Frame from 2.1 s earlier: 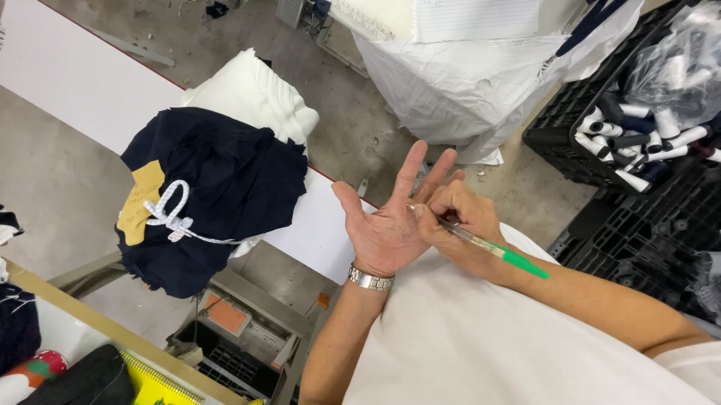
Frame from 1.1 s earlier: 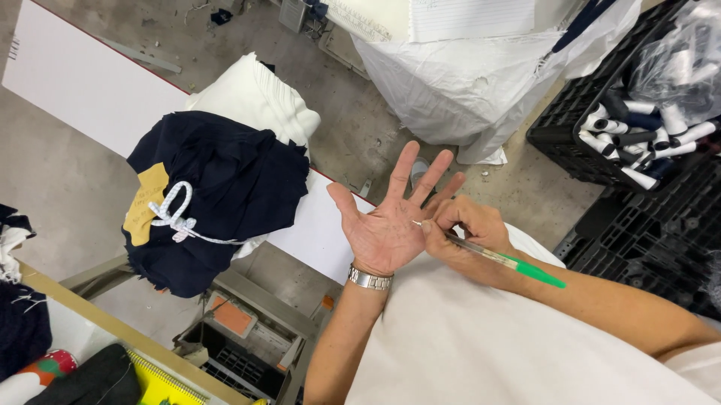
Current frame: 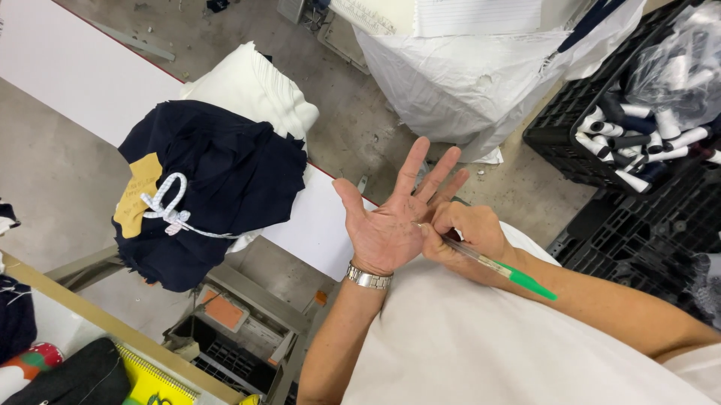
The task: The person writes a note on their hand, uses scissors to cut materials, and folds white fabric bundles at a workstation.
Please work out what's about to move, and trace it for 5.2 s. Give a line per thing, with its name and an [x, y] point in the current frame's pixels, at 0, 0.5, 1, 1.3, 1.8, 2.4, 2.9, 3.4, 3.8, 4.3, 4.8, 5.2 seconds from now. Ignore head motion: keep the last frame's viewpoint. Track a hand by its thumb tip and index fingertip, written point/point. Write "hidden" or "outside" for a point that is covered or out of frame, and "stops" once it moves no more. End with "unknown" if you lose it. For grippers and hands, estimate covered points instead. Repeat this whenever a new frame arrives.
clear ballpoint pen with green cap: [487, 262] [487, 260] [493, 256] [492, 256] [491, 265] [485, 265] [483, 264] [529, 241] [538, 234] [515, 238] [495, 232] [487, 229]
left hand: [334, 183]/[422, 141] [335, 181]/[422, 140] [335, 180]/[416, 140] [334, 181]/[415, 141] [333, 179]/[416, 139] [337, 182]/[423, 140] [338, 181]/[424, 141] [346, 167]/[427, 131] [347, 165]/[431, 130] [338, 174]/[420, 138] [328, 177]/[407, 138] [322, 177]/[403, 138]
right hand: [424, 228]/[443, 234] [425, 229]/[443, 237] [433, 223]/[451, 237] [433, 222]/[450, 237] [428, 232]/[447, 241] [421, 235]/[441, 255] [424, 229]/[443, 238] [478, 206]/[462, 217] [506, 201]/[464, 219] [473, 205]/[449, 204] [443, 211]/[431, 200] [435, 209]/[420, 199]

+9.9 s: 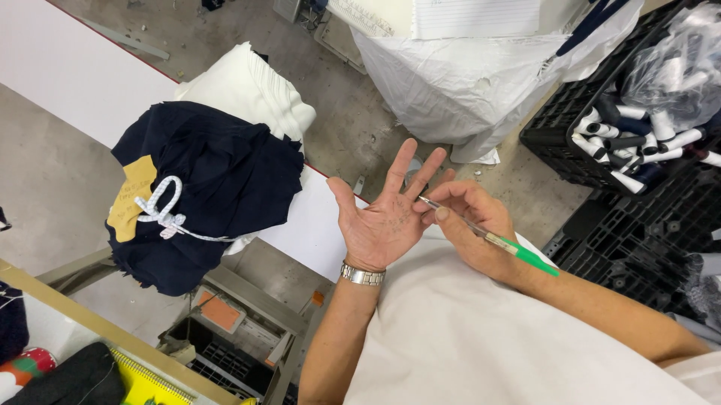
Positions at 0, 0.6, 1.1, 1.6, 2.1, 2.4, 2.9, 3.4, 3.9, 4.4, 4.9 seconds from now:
left hand: [330, 179]/[410, 142] [330, 179]/[409, 142] [328, 180]/[409, 140] [326, 179]/[408, 141] [326, 178]/[408, 141] [329, 177]/[410, 140] [366, 170]/[428, 146] [339, 169]/[419, 138] [334, 171]/[410, 136] [326, 173]/[404, 135] [326, 172]/[408, 136]

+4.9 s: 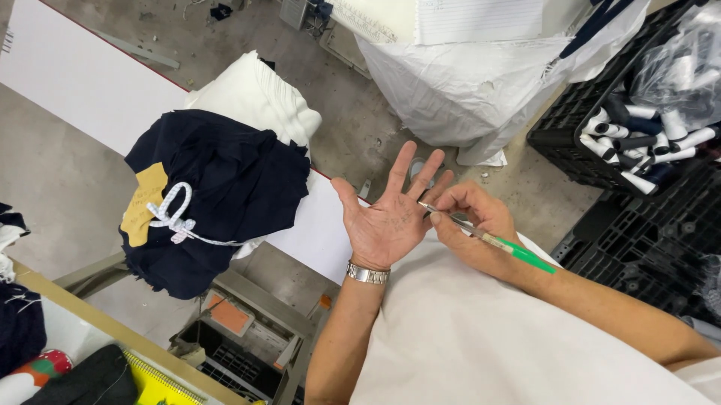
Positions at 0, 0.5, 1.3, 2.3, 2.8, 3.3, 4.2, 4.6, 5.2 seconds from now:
clear ballpoint pen with green cap: [487, 237] [484, 237] [458, 264] [462, 262] [468, 263] [465, 259] [454, 254] stops
left hand: [330, 178]/[410, 142] [331, 181]/[411, 143] [350, 175]/[439, 144] [359, 179]/[446, 147] [354, 178]/[443, 146] [353, 177]/[442, 147] [356, 176]/[444, 147] stops
right hand: [432, 217]/[438, 203] [428, 215]/[435, 205] [411, 243]/[410, 244] [409, 233]/[420, 243] [413, 238]/[424, 243] [412, 229]/[424, 238] [408, 232]/[428, 238] [405, 229]/[427, 236] [411, 232]/[427, 236]

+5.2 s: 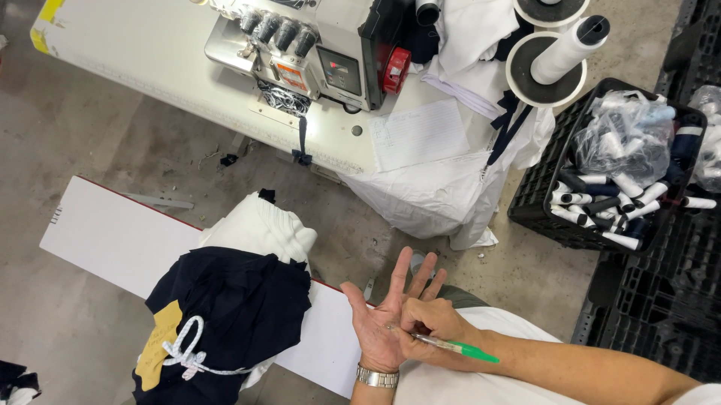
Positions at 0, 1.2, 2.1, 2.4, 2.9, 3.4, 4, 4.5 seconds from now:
clear ballpoint pen with green cap: [444, 344] [438, 193] [427, 173] [429, 171] [427, 169] [430, 170] [452, 169] [457, 318]
left hand: [343, 285]/[408, 249] [381, 160]/[374, 139] [387, 161]/[377, 135] [386, 162]/[378, 135] [387, 162]/[378, 134] [388, 162]/[379, 133] [389, 160]/[379, 133] [305, 264]/[358, 217]
right hand: [402, 330]/[415, 332] [415, 165]/[411, 154] [405, 156]/[415, 157] [405, 153]/[415, 160] [403, 152]/[412, 160] [405, 152]/[415, 160] [429, 148]/[435, 152] [404, 304]/[412, 287]

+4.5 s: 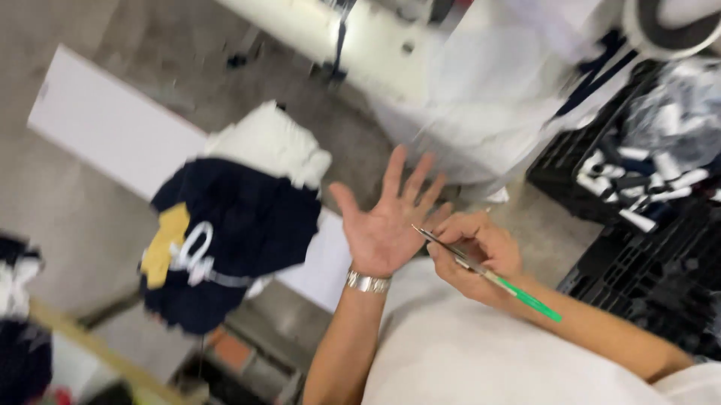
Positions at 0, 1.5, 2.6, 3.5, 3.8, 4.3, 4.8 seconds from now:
clear ballpoint pen with green cap: [487, 273] [475, 325] [476, 328] [484, 320] [485, 324] [484, 323] [490, 324]
left hand: [330, 189]/[398, 147] [353, 231]/[442, 191] [364, 232]/[447, 190] [362, 233]/[450, 194] [361, 231]/[448, 191] [359, 222]/[445, 189] [359, 223]/[443, 189]
right hand: [432, 250]/[444, 234] [411, 296]/[429, 309] [418, 290]/[441, 301] [425, 284]/[443, 299] [425, 287]/[449, 296] stops

